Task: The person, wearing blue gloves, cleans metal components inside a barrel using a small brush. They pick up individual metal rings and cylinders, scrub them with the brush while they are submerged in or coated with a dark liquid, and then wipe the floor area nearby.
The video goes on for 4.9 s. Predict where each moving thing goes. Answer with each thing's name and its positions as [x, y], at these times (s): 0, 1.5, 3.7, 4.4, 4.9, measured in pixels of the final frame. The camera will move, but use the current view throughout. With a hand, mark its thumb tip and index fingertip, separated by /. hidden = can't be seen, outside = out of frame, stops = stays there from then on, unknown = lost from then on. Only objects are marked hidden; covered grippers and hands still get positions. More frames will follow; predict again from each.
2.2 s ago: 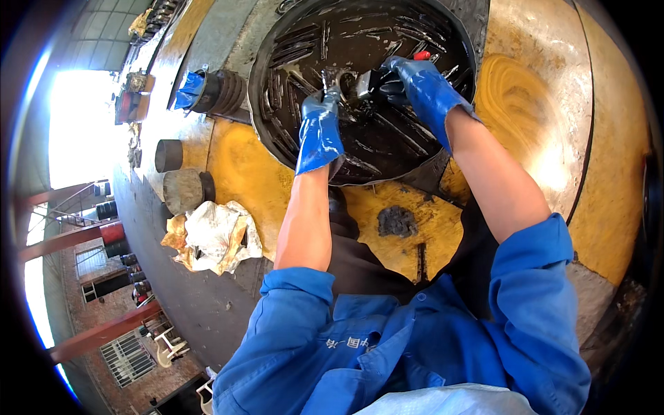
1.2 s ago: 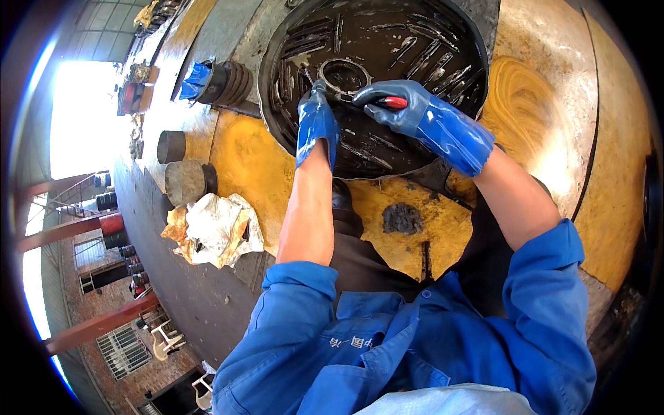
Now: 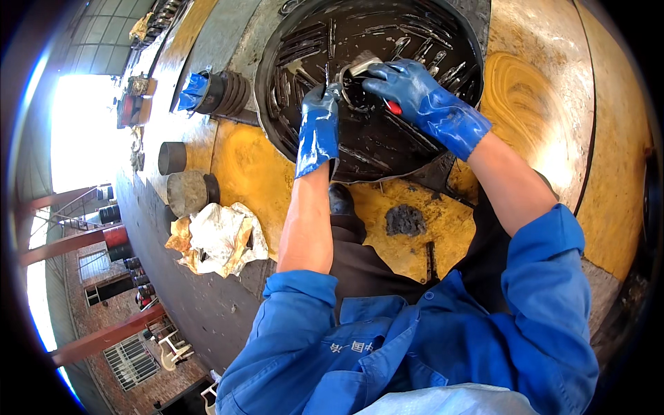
paintbrush with red-tipped black handle: [373, 77] hidden hidden [400, 67] [364, 59]
metal ring: [358, 88] hidden hidden [347, 95] [336, 88]
left hand: [339, 83]/[336, 87] [344, 92]/[346, 101] [333, 119]/[336, 123] [351, 100]/[355, 107] [316, 100]/[326, 96]
right hand: [393, 96]/[365, 82] [382, 77]/[380, 75] [413, 83]/[409, 80] [404, 59]/[401, 60] [365, 62]/[362, 55]

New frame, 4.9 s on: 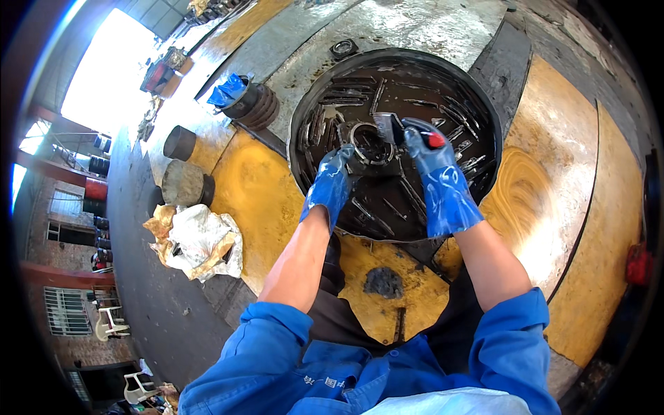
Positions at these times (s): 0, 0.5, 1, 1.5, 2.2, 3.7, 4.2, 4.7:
paintbrush with red-tipped black handle: [406, 129] [405, 133] [391, 155] [408, 155] [418, 155] [418, 161] [430, 127] [436, 128]
metal ring: [370, 144] [377, 147] [375, 153] [386, 151] [392, 159] [390, 161] [394, 148] [384, 133]
left hand: [350, 149]/[358, 148] [361, 147]/[357, 148] [375, 157]/[381, 156] [377, 145]/[387, 154] [384, 143]/[375, 155] [392, 148]/[396, 165] [400, 155]/[389, 155] [379, 141]/[368, 136]
right hand: [406, 132]/[405, 124] [405, 132]/[406, 126] [390, 159]/[387, 148] [402, 154]/[403, 150] [427, 146]/[423, 148] [421, 156]/[419, 157] [448, 122]/[440, 119] [445, 126]/[441, 124]

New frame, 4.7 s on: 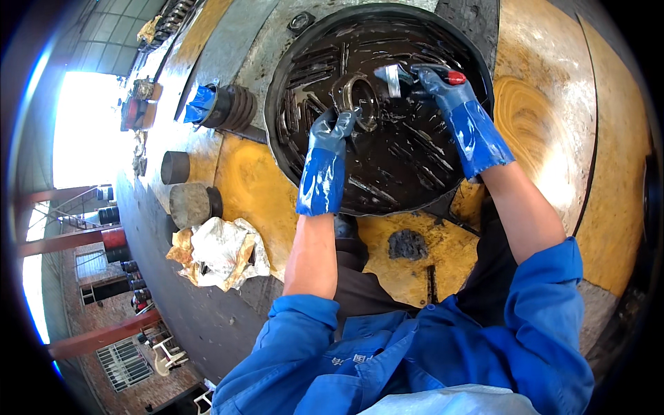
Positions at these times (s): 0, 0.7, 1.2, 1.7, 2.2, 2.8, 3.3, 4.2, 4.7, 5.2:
paintbrush with red-tipped black handle: [411, 80] [391, 100] [407, 88] [407, 96] [387, 91] [407, 100] [395, 115] [410, 86] [457, 68] [447, 76]
metal ring: [357, 102] [349, 102] [347, 101] [340, 100] [362, 115] [373, 116] [373, 124] hidden hidden hidden
left hand: [353, 113]/[342, 109] [345, 115]/[348, 113] [345, 133]/[346, 122] [325, 135]/[332, 119] [352, 125]/[355, 125] [381, 122]/[375, 127] [367, 123]/[373, 130] [312, 125]/[334, 120] [317, 108]/[336, 102] [328, 104]/[352, 96]
right hand: [420, 76]/[415, 74] [396, 101]/[389, 93] [409, 78]/[404, 81] [415, 83]/[408, 85] [390, 96]/[383, 83] [408, 95]/[411, 93] [397, 107]/[398, 112] [414, 75]/[409, 76] [473, 55]/[468, 56] [469, 53]/[457, 45]

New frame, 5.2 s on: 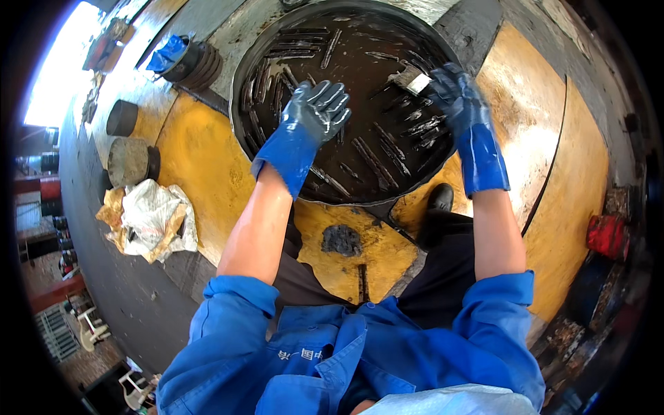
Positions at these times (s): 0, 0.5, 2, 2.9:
left hand: [305, 82]/[329, 81] [353, 87]/[360, 99] [403, 123]/[435, 132] [444, 160]/[441, 143]
right hand: [460, 76]/[450, 66] [371, 117]/[351, 101] [420, 108]/[406, 121] [441, 114]/[431, 105]

